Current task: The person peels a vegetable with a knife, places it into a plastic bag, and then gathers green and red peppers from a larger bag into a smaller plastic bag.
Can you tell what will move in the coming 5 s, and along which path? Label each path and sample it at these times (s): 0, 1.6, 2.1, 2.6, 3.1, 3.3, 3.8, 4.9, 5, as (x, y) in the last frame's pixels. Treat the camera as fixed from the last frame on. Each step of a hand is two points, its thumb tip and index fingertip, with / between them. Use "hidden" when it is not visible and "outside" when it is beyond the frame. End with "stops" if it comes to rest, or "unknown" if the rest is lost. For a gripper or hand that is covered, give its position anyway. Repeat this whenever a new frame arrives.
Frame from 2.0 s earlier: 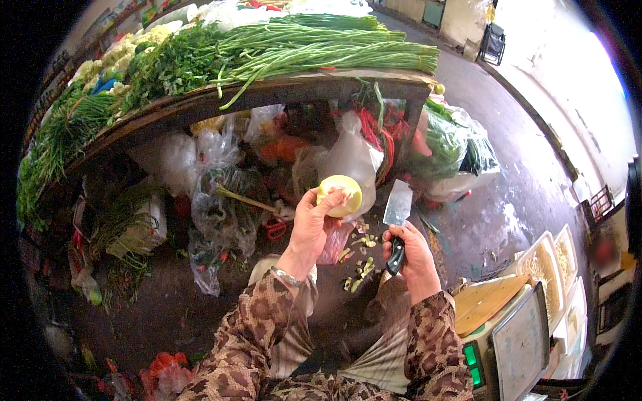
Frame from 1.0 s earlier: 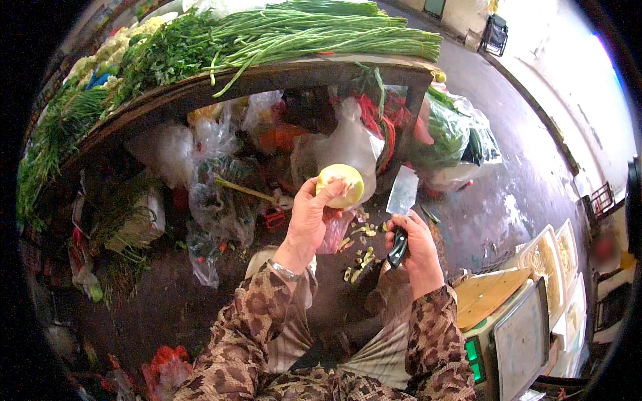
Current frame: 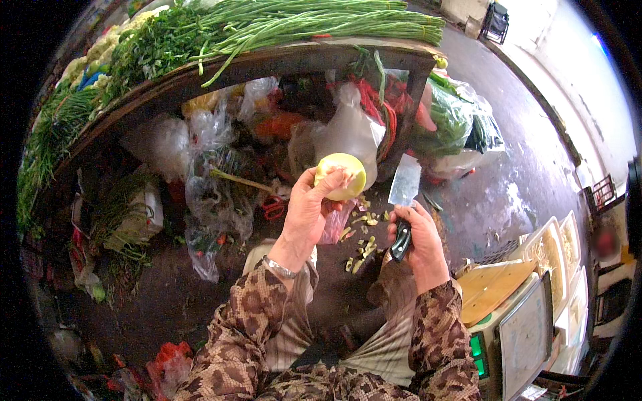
partly peeled yellow peach: (341, 175) (344, 178) (346, 179) (348, 182) (346, 182) (348, 183) (347, 184) (371, 199) (370, 198)
left hand: (335, 172)/(335, 169) (337, 173)/(338, 169) (339, 173)/(341, 168) (332, 171)/(345, 175) (332, 170)/(343, 175) (332, 170)/(344, 175) (330, 170)/(343, 175) (376, 221)/(365, 173) (375, 219)/(364, 174)

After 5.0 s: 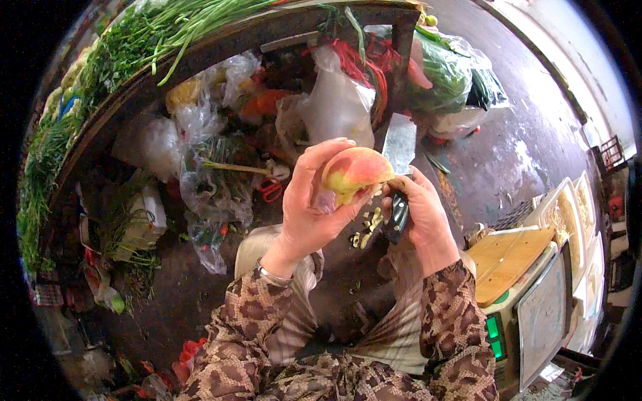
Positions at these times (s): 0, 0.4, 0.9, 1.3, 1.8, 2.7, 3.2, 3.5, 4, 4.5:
partly peeled yellow peach: (356, 171) (353, 162) (344, 163) (347, 168) (345, 166) (351, 169) (356, 174) stops
cleaver with black handle: (398, 162) (401, 160) (414, 147) (407, 149) (403, 151) (409, 138) (412, 130) (413, 131) (406, 134) (398, 140)
left hand: (366, 195)/(345, 144) (358, 181)/(343, 142) (353, 184)/(329, 133) (357, 187)/(337, 133) (359, 182)/(334, 133) (349, 175)/(345, 144) (358, 179)/(351, 148) (360, 181)/(351, 148) (365, 187)/(353, 149) (366, 193)/(357, 151)
right hand: (392, 175)/(393, 174) (393, 176)/(393, 172) (403, 169)/(401, 154) (400, 170)/(394, 154) (396, 170)/(392, 157) (408, 162)/(402, 161) (410, 164)/(407, 164) (410, 165)/(406, 161) (404, 171)/(401, 164) (397, 169)/(402, 156)

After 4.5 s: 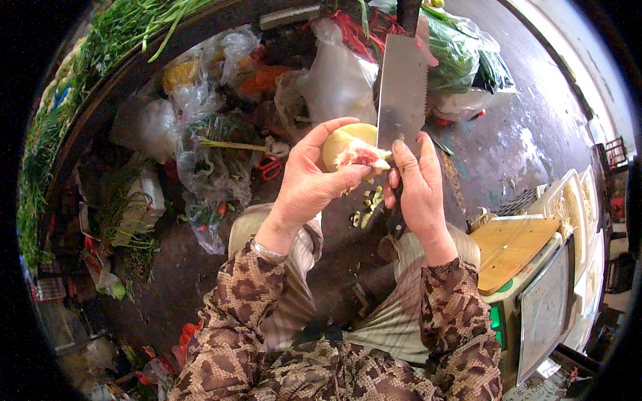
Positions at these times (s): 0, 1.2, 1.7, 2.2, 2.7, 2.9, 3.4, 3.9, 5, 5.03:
partly peeled yellow peach: (354, 150) (354, 154) (347, 145) (345, 145) (350, 148) (352, 148) (361, 154) (371, 183) (427, 210) (420, 205)
cleaver with black handle: (401, 113) (370, 100) (364, 98) (338, 106) (353, 101) (366, 94) (421, 117) (437, 121) (435, 106) (431, 104)
left hand: (366, 168)/(357, 124) (371, 169)/(359, 128) (360, 148)/(347, 121) (360, 146)/(345, 123) (367, 155)/(349, 126) (368, 153)/(351, 126) (359, 154)/(357, 131) (364, 186)/(379, 146) (411, 252)/(434, 159) (404, 238)/(433, 151)
right hand: (400, 144)/(404, 132) (388, 156)/(396, 144) (393, 163)/(396, 146) (379, 166)/(379, 146) (385, 160)/(386, 144) (390, 156)/(391, 142) (427, 134)/(418, 138) (446, 129)/(439, 140) (430, 130)/(428, 135) (430, 132)/(429, 136)

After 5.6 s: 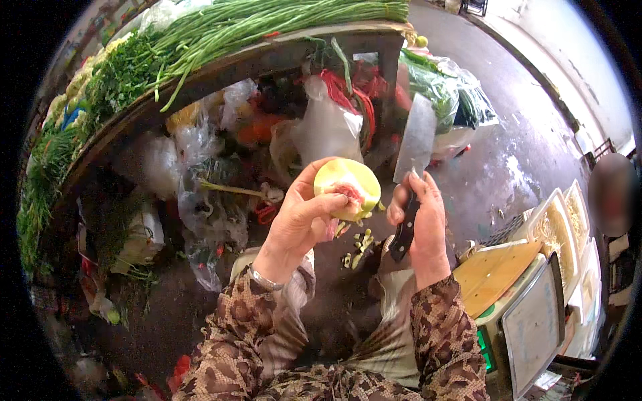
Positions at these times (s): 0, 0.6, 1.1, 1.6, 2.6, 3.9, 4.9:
partly peeled yellow peach: (347, 188) (353, 200) (356, 205) (354, 210) (353, 211) (353, 218) (367, 236)
cleaver with black handle: (413, 160) (403, 151) (404, 147) (394, 149) (377, 153) (374, 154) (428, 159)
left hand: (344, 194)/(338, 157) (358, 218)/(353, 170) (358, 218)/(358, 180) (355, 217)/(357, 182) (358, 213)/(359, 188) (341, 214)/(357, 194) (351, 235)/(376, 203)
right hand: (413, 176)/(408, 183) (403, 188)/(401, 188) (398, 189)/(403, 191) (392, 191)/(396, 195) (381, 196)/(392, 193) (383, 201)/(393, 202) (430, 177)/(422, 184)

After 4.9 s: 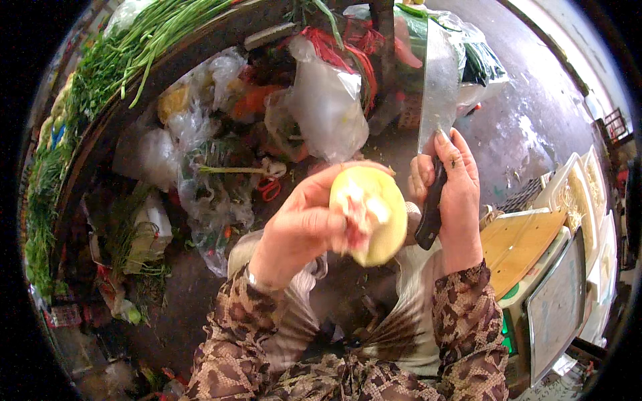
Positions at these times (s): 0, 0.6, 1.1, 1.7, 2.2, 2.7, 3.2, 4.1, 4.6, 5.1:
partly peeled yellow peach: (368, 215) (316, 359) (348, 254) (293, 165) (293, 156) (311, 147) (317, 148) (317, 154) (317, 139) (308, 136)
cleaver with black handle: (438, 112) (418, 113) (404, 128) (400, 147) (403, 155) (117, 21) (72, 148) (69, 146) hidden hidden
left hand: (345, 218)/(378, 171) outside/(416, 383) (312, 288)/(361, 184) (278, 159)/(290, 144) (282, 148)/(292, 137) (301, 139)/(312, 128) (307, 138)/(316, 128) (304, 143)/(318, 135) (304, 128)/(313, 123) (294, 124)/(304, 119)
right hand: (443, 134)/(434, 144) (427, 134)/(421, 149) (406, 141)/(406, 144) (397, 155)/(401, 150) (403, 166)/(407, 163) (160, 80)/(166, 27) (84, 142)/(79, 123) (105, 121)/(94, 105) unknown

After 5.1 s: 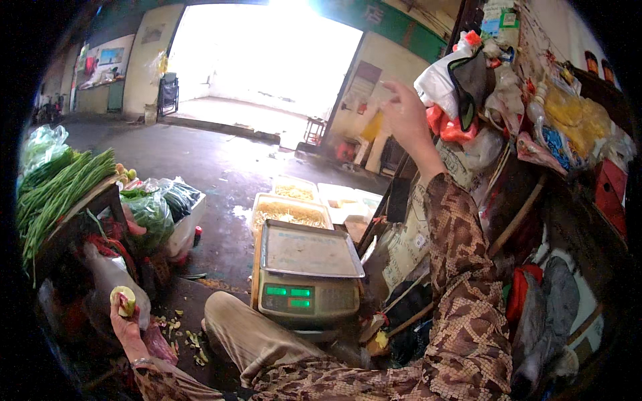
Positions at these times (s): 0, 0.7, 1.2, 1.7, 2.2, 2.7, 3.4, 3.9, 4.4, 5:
partly peeled yellow peach: (123, 301) (130, 297) (139, 294) (162, 324) (222, 339) (222, 338) (223, 336) (230, 338) (231, 344) (178, 347)
small clear plastic bag: hidden (443, 81) (439, 77) (249, 275) (251, 326) (248, 340) (249, 340) (232, 327) (212, 320) (232, 309)
left hand: (113, 295)/(116, 292) (122, 295)/(124, 290) (130, 297)/(131, 289) (153, 327)/(156, 315) (214, 346)/(214, 320) unknown
right hand: (381, 103)/(381, 86) (449, 87)/(451, 78) (436, 92)/(439, 91) (235, 323)/(228, 319) (243, 371)/(235, 366) (277, 320)/(279, 321) (273, 321)/(272, 325) (262, 317)/(260, 317) (250, 334)/(249, 327) (269, 271)/(265, 279)

